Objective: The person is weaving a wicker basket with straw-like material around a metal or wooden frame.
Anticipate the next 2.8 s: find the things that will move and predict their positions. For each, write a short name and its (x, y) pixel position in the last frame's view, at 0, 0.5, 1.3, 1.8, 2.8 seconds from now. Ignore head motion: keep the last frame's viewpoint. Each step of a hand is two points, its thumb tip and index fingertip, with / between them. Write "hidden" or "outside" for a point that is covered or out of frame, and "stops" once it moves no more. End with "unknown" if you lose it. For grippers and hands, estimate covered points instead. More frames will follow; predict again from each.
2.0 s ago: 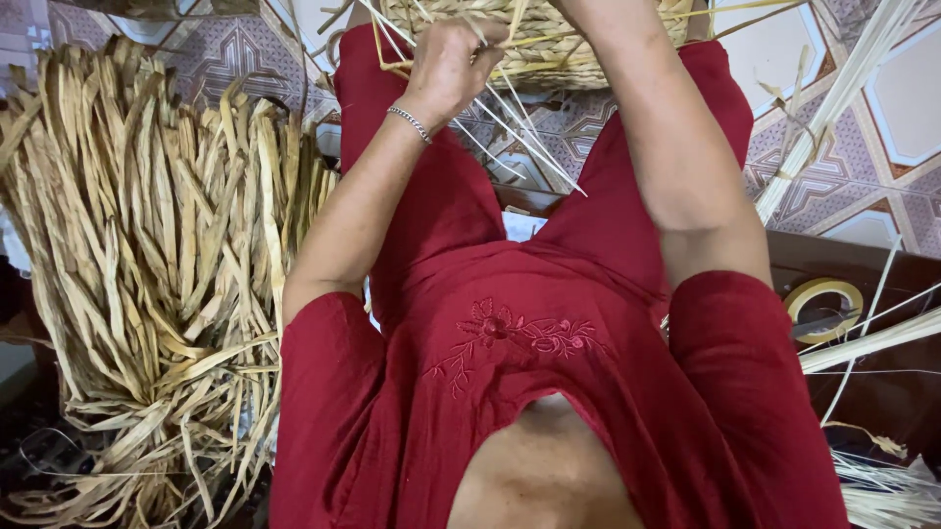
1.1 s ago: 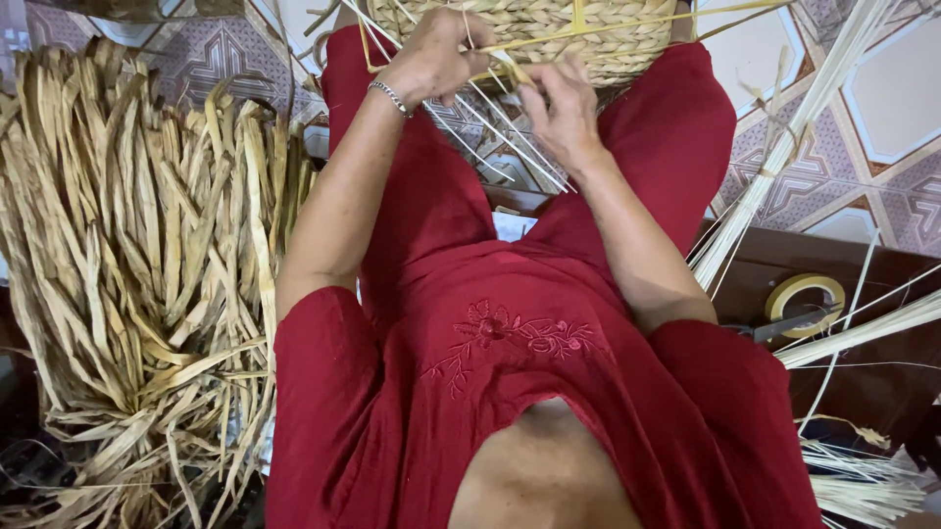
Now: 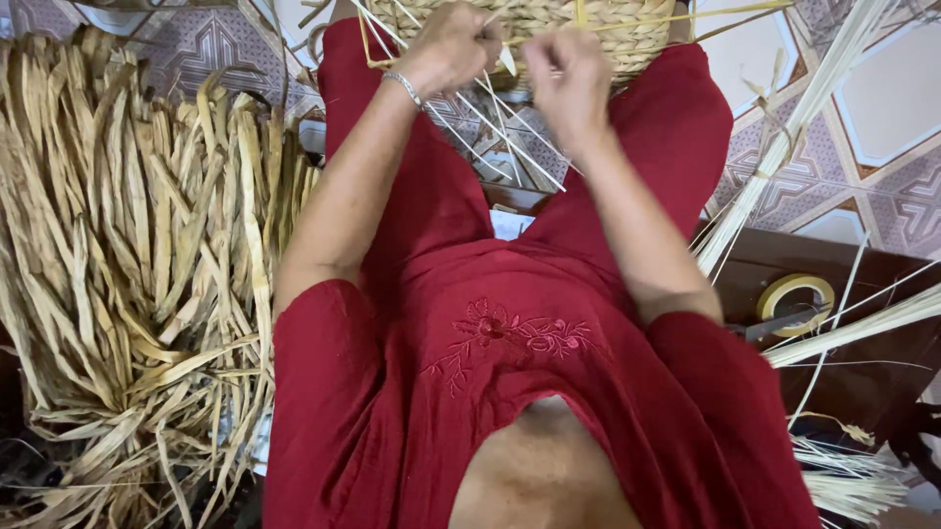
tied bundle of thin white reeds: (779, 150) (779, 150) (782, 192) (813, 200) (823, 155)
woven straw basket with yellow frame: (538, 32) (544, 46) (560, 25) (562, 34) (562, 34)
left hand: (482, 51)/(492, 60) (430, 32)/(424, 29) (507, 57)/(525, 42) (715, 107)/(715, 92) outside
right hand: (531, 46)/(536, 48) (533, 96)/(522, 78) (806, 146)/(842, 147) (793, 194)/(790, 192) (815, 148)/(820, 150)

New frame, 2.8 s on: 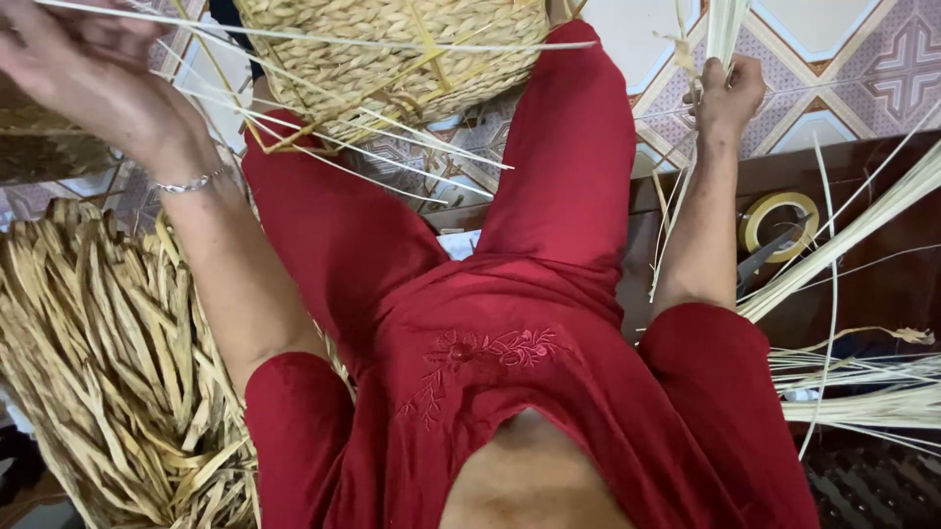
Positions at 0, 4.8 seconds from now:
tied bundle of thin white reeds: (718, 62) (620, 65)
single thin white reed strand: (294, 35) (406, 104)
left hand: (19, 17)/outside (385, 76)/(376, 72)

